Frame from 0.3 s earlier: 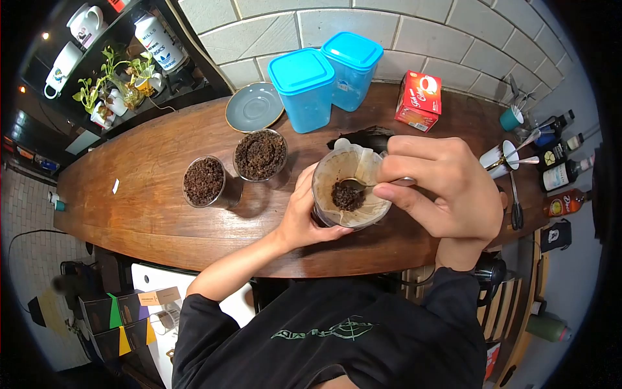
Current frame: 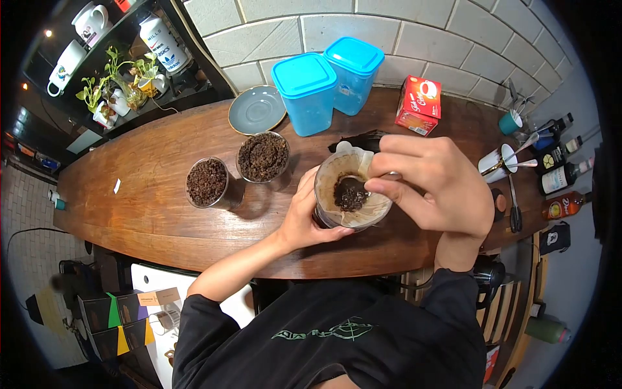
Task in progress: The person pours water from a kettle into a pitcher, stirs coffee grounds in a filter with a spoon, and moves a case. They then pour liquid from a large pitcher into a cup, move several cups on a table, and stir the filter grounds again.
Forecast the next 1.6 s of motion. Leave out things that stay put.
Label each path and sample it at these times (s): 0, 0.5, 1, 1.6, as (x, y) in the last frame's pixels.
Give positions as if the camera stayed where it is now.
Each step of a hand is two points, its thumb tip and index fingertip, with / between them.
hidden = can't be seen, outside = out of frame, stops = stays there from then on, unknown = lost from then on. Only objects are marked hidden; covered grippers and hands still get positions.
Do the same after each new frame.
metal spoon: (370, 179) (369, 178) (375, 178) (372, 199)
right hand: (376, 193)/(386, 180) (382, 184)/(383, 171) (392, 179)/(400, 170) (383, 197)/(391, 196)

